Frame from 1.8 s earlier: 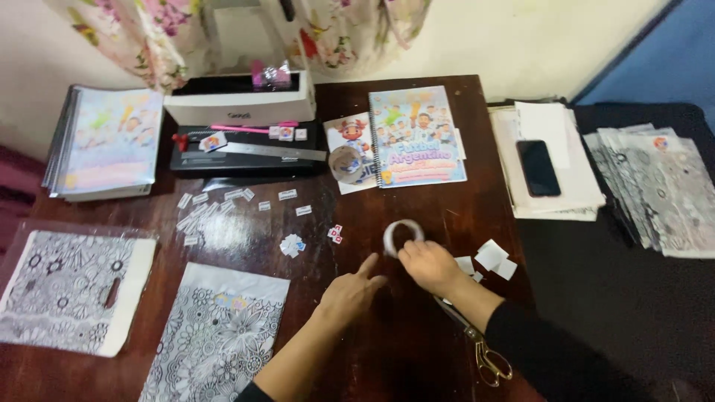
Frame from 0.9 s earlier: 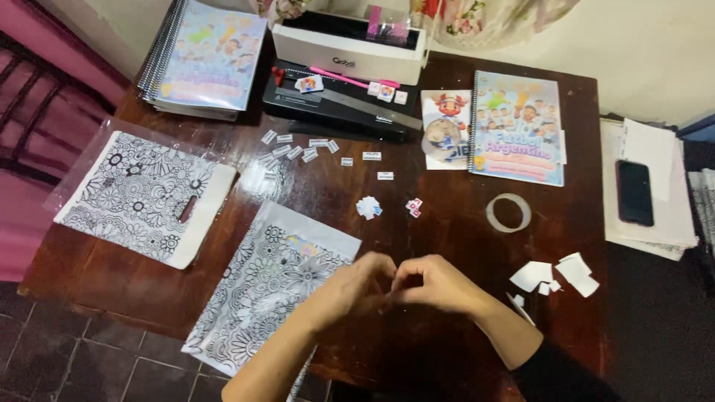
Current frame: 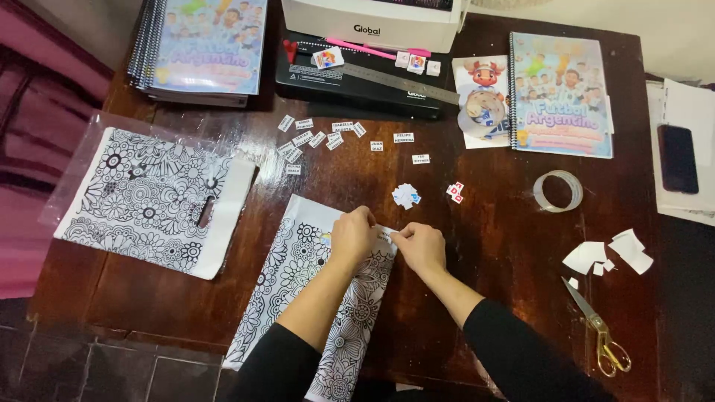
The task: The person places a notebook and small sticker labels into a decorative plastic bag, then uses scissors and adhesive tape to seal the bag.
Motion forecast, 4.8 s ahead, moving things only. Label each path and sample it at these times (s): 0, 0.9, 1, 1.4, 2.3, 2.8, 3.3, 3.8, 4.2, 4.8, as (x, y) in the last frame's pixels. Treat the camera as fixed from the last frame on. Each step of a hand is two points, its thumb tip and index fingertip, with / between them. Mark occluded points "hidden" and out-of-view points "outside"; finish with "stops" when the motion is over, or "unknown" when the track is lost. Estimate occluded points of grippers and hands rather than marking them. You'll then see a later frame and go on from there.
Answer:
left hand: (378, 229)/(370, 224) (379, 235)/(353, 224) (378, 235)/(353, 225) (376, 236)/(351, 225) (362, 329)/(355, 321) (377, 332)/(370, 322) (384, 332)/(376, 321) (398, 302)/(392, 293) (450, 244)/(445, 234) (453, 243)/(450, 235)
right hand: (392, 234)/(400, 238) (393, 238)/(413, 242) (393, 239)/(412, 242) (391, 244)/(414, 242) (449, 199)/(456, 191) (454, 199)/(460, 195) (459, 200)/(464, 198) (460, 208)/(461, 206) (476, 205)/(476, 203) (460, 202)/(457, 200)

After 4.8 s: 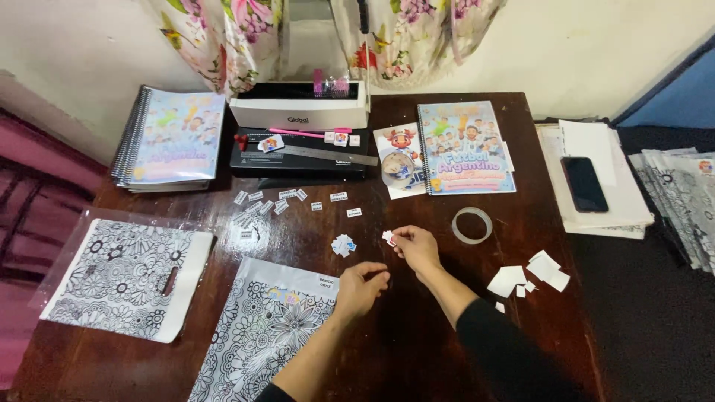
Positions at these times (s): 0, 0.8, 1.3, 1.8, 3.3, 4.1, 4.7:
gold-handled scissors: (521, 337) (521, 337) (526, 335) (521, 336) (539, 334) (544, 314) (534, 331)
small red letter sticker: (390, 237) (414, 296) (459, 307) (487, 297) (525, 297) (491, 308) (404, 340)
left hand: (385, 275)/(384, 269) (413, 300)/(418, 295) (458, 302)/(459, 304) (484, 296)/(483, 297) (519, 291)/(518, 294) (487, 309)/(484, 303) (393, 350)/(393, 335)
right hand: (393, 238)/(392, 237) (418, 296)/(418, 294) (526, 361)/(530, 346) (537, 377)/(537, 372) (546, 374)/(549, 378) (529, 341)/(528, 327) (412, 340)/(409, 340)

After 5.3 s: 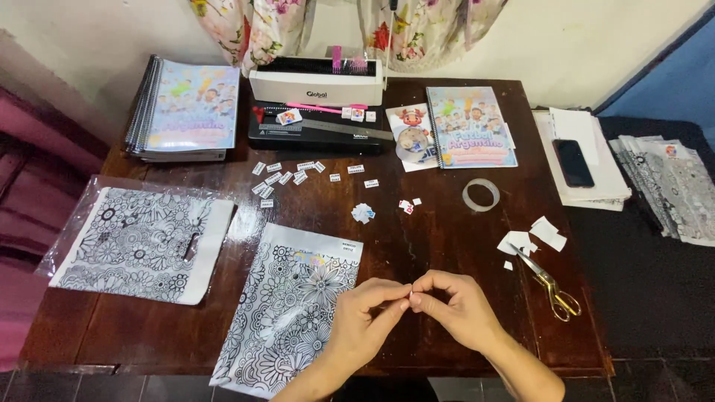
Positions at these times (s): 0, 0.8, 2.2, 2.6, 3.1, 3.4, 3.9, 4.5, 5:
small red letter sticker: (410, 294) (425, 288) (428, 281) (427, 281) (429, 281) (426, 284) (427, 298) (426, 305) (426, 307)
left hand: (404, 304)/(408, 289) (422, 300)/(426, 283) (424, 293)/(429, 278) (423, 291)/(427, 277) (425, 293)/(430, 279) (423, 294)/(427, 285) (422, 301)/(420, 298) (420, 310)/(418, 308) (423, 311)/(419, 309)
right hand: (412, 298)/(414, 300) (427, 289)/(423, 292) (430, 283)/(430, 288) (430, 284)/(431, 287) (430, 284)/(433, 285) (432, 284)/(436, 283) (432, 296)/(438, 294) (430, 303)/(434, 300) (431, 305)/(436, 304)

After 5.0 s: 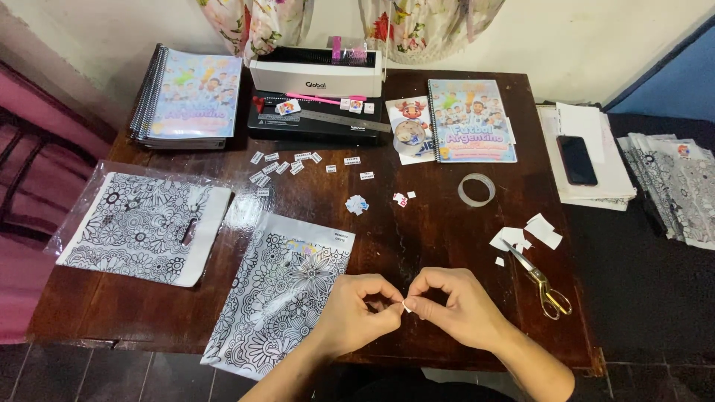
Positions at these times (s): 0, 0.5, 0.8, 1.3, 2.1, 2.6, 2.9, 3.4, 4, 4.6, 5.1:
small red letter sticker: (404, 306) (411, 310) (411, 312) (410, 313) (409, 312) (410, 308) (415, 295) (437, 272) (418, 304) (345, 252) (340, 254)
left hand: (400, 309)/(397, 307) (405, 314)/(404, 314) (405, 315)/(405, 315) (403, 315)/(402, 314) (401, 312)/(402, 315) (405, 309)/(403, 311) (408, 295)/(408, 299) (417, 273)/(421, 276) (413, 321)/(416, 322) (351, 307)/(343, 281) (352, 307)/(338, 264)
right hand: (409, 304)/(415, 303) (412, 307)/(419, 310) (413, 307)/(420, 311) (410, 308)/(418, 312) (410, 308)/(417, 312) (412, 305)/(417, 309) (414, 304)/(415, 291) (500, 259)/(496, 254) (419, 296)/(414, 291) (351, 253)/(355, 250) (344, 250)/(346, 248)

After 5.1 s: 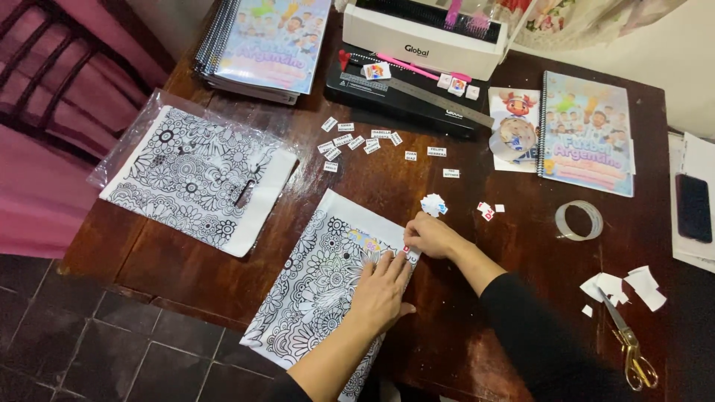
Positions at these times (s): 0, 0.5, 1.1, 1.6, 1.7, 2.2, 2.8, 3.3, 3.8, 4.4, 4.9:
left hand: (412, 312)/(405, 262) (413, 311)/(405, 262) (412, 312)/(407, 264) (410, 315)/(407, 264) (411, 314)/(407, 263) (422, 286)/(415, 280) (523, 335)/(518, 341) (580, 343)/(568, 351) (602, 347)/(585, 356) (524, 335)/(530, 345) (282, 302)/(261, 291)
right hand: (407, 243)/(408, 241) (402, 247)/(407, 243) (403, 251)/(420, 235) (405, 253)/(420, 237) (403, 248)/(419, 237) (445, 285)/(447, 280) (540, 354)/(551, 348) (623, 367)/(627, 356) (641, 363)/(663, 365) (630, 331)/(630, 324) (421, 334)/(419, 315)

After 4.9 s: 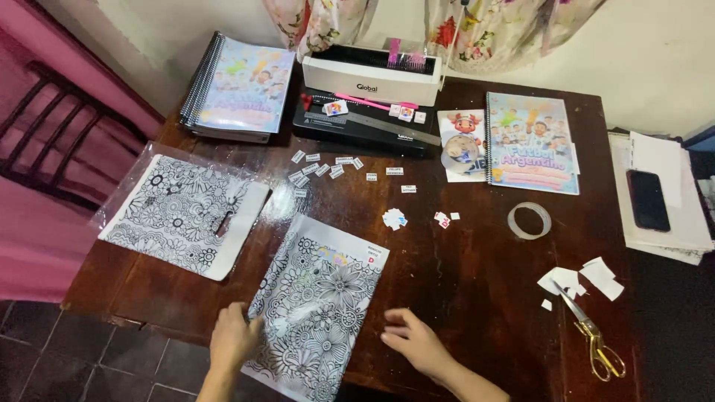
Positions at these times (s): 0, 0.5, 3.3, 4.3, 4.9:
floral patterned bag with notebook: (314, 307) (369, 308) (365, 278) stops
white name label with tape: (374, 251) (350, 222) (337, 219) stops
small red letter sticker: (371, 260) (355, 231) (345, 226) stops
stack of colorful picture stickers: (335, 107) (335, 107) (290, 164) (336, 309) (312, 207)
left hand: (262, 315)/(243, 307) (372, 374)/(355, 372) (282, 293)/(263, 293) (337, 325)/(345, 307) (306, 204)/(311, 208)
right hand: (386, 337)/(387, 320) (388, 269)/(397, 248) (314, 170)/(298, 160) (347, 320)/(344, 297) (389, 298)/(388, 289)

